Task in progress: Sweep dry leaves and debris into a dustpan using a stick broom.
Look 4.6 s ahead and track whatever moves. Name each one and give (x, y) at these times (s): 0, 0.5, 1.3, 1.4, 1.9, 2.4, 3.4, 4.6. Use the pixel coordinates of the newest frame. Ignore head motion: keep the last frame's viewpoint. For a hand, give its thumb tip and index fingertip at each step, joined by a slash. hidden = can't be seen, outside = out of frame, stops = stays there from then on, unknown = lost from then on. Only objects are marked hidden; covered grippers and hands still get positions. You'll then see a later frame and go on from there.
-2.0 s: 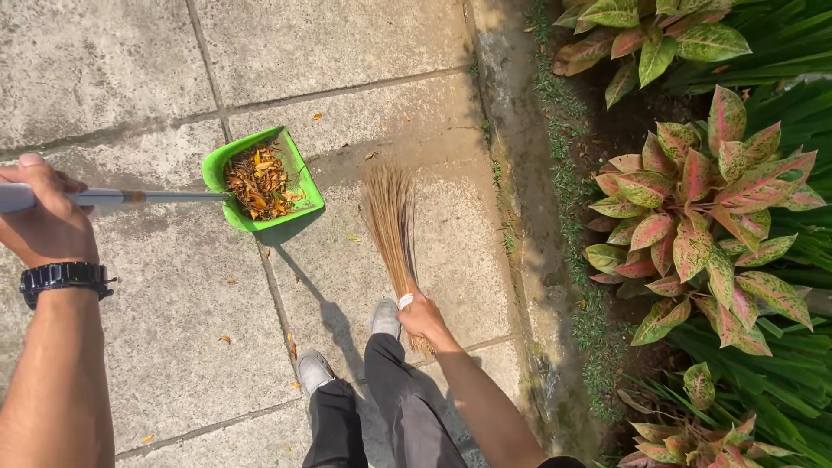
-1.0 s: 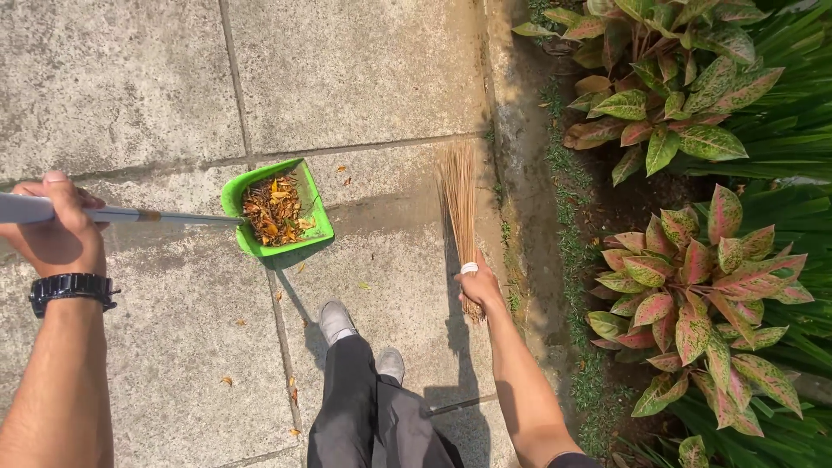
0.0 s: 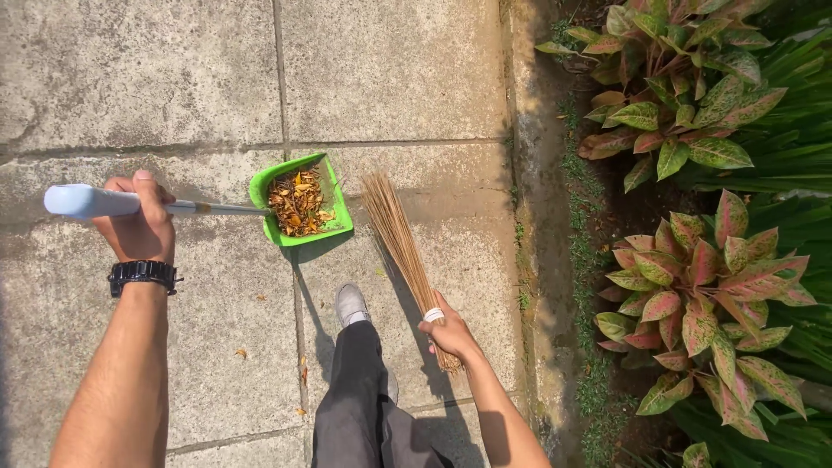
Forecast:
green long-handled dustpan: (291, 203) (248, 323) (186, 369) (183, 368) (159, 376) (151, 408) outside outside
brown stick broom: (411, 266) (377, 347) (347, 357) (365, 311) (324, 352) (306, 416) outside outside
pile of dry leaves: (298, 202) (255, 322) (194, 365) (189, 366) (166, 376) (159, 408) outside outside
left hand: (143, 172)/(149, 197) (100, 351)/(108, 364) (9, 402)/(23, 415) (4, 404)/(18, 420) (8, 398)/(20, 415) (7, 415)/(13, 433) outside outside
right hand: (424, 326)/(439, 286) (399, 401)/(405, 362) (378, 418)/(382, 368) (380, 372)/(391, 327) (364, 414)/(366, 365) outside/(336, 423) outside outside

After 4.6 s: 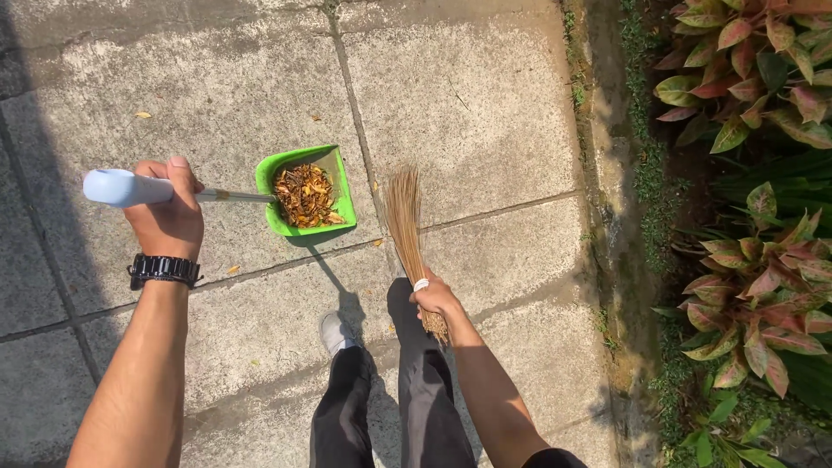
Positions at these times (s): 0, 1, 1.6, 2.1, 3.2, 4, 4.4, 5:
green long-handled dustpan: (296, 192) (323, 105) (155, 129) (50, 160) outside (142, 287) (218, 334) (214, 354)
brown stick broom: (411, 254) (436, 188) (324, 193) (324, 230) (144, 194) (382, 332) (354, 356) (362, 372)
pile of dry leaves: (306, 195) (331, 106) (165, 130) (62, 161) outside (151, 287) (225, 334) (222, 356)
left hand: (178, 163)/(180, 188) (156, 95)/(165, 114) outside outside outside outside (85, 330)/(91, 357) (99, 343)/(103, 366)
right hand: (414, 304)/(420, 270) (468, 243)/(469, 201) (348, 242)/(355, 204) (324, 267)/(335, 239) (213, 240)/(202, 195) (376, 395)/(399, 356) (367, 416)/(381, 369) (392, 430)/(393, 382)

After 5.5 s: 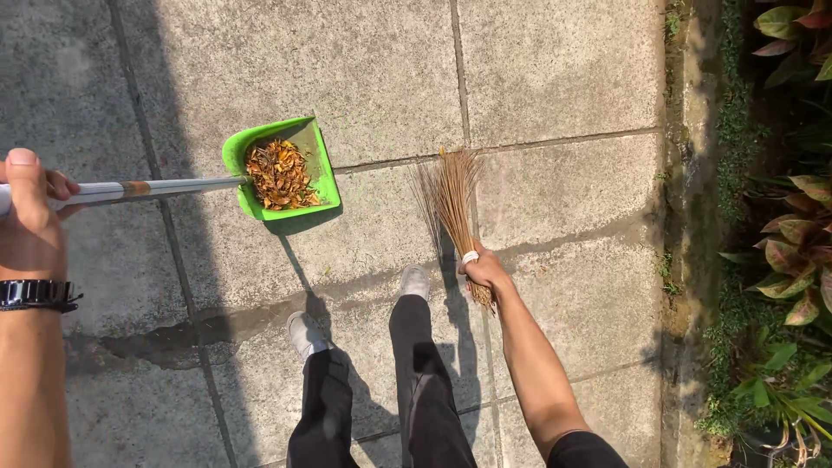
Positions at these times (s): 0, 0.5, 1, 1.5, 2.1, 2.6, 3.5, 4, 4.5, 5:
green long-handled dustpan: (273, 170) (169, 195) (132, 204) (193, 209) (395, 224) (475, 241) (604, 279) (598, 276) (535, 290) (486, 367)
brown stick broom: (462, 227) (432, 237) (361, 241) (365, 293) (433, 308) (467, 327) (559, 363) (575, 329) (497, 371) (526, 455)
pile of dry leaves: (279, 174) (176, 197) (139, 207) (198, 214) (400, 228) (480, 247) (605, 285) (600, 282) (537, 297) (490, 374)
left hand: (27, 166)/(44, 193) outside outside (8, 198)/(20, 227) (310, 152)/(300, 175) (404, 186)/(391, 201) (594, 210)/(571, 218) (581, 213)/(560, 222) (524, 212)/(500, 222) (457, 292)/(436, 307)
right hand: (465, 271)/(475, 237) (424, 290)/(438, 256) (361, 299)/(382, 259) (376, 374)/(397, 324) (434, 368)/(457, 333) (462, 398)/(484, 364) (541, 414)/(563, 395) (561, 379)/(580, 359) (473, 410)/(498, 393) outside

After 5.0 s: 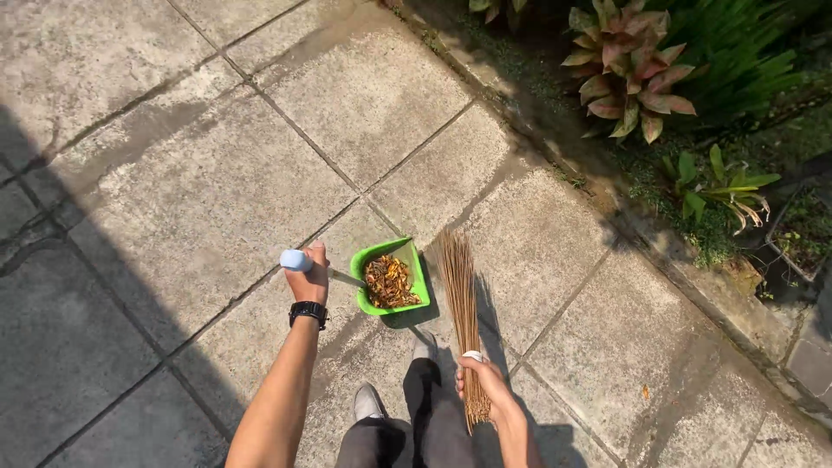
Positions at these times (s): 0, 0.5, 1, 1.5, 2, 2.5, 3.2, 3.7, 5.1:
green long-handled dustpan: (382, 278) (345, 388) outside outside outside outside outside outside outside
brown stick broom: (465, 325) (423, 338) outside outside outside outside outside outside outside
pile of dry leaves: (389, 281) (355, 386) outside outside outside outside outside outside outside
left hand: (322, 241)/(321, 259) (215, 395)/(236, 402) outside outside outside outside outside outside outside
right hand: (460, 359)/(460, 362) (430, 366)/(430, 367) outside outside outside outside outside outside outside

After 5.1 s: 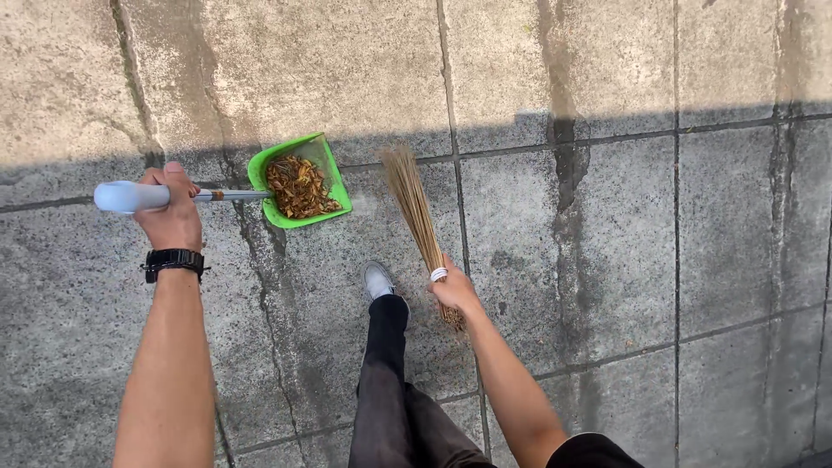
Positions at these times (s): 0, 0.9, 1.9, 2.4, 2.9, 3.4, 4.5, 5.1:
green long-handled dustpan: (291, 185) (380, 139) outside outside outside outside outside outside
brown stick broom: (424, 234) (499, 211) (580, 47) outside outside outside (753, 101) (830, 12)
pile of dry leaves: (299, 186) (386, 145) outside outside outside outside outside outside
left hand: (171, 164)/(176, 191) (247, 90)/(247, 112) outside outside outside outside outside outside
right hand: (425, 288)/(437, 255) (487, 268)/(490, 249) (586, 87)/(594, 74) (629, 30)/(644, 17) outside outside (745, 108)/(739, 120) (819, 21)/(810, 33)

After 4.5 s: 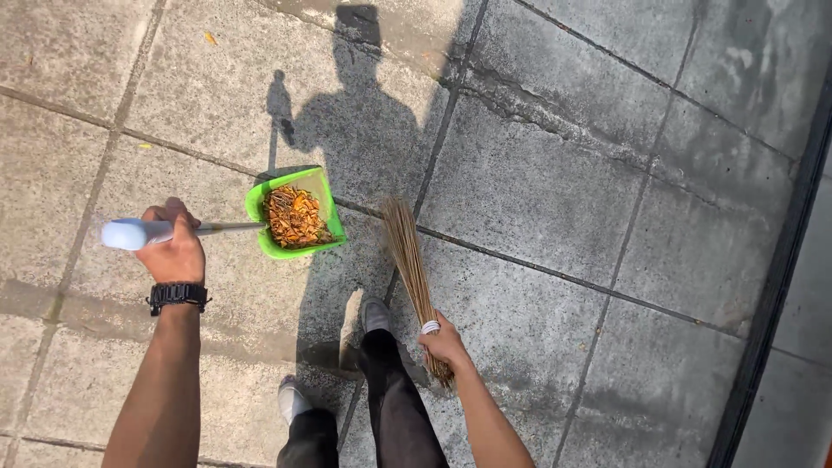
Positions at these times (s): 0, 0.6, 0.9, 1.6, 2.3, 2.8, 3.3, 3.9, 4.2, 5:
green long-handled dustpan: (289, 216) (162, 184) outside outside outside outside outside outside outside outside
brown stick broom: (416, 286) (358, 235) (275, 190) (210, 76) outside outside outside (98, 8) (26, 17) outside
pile of dry leaves: (295, 217) (172, 184) (9, 160) outside outside outside outside outside outside outside
left hand: (180, 204)/(184, 222) (5, 206)/(20, 224) outside outside outside outside outside outside outside outside
right hand: (416, 341)/(428, 308) (361, 299)/(371, 270) (279, 239)/(295, 217) (220, 127)/(237, 100) outside outside outside (125, 30)/(138, 20) (61, 42)/(88, 38) outside

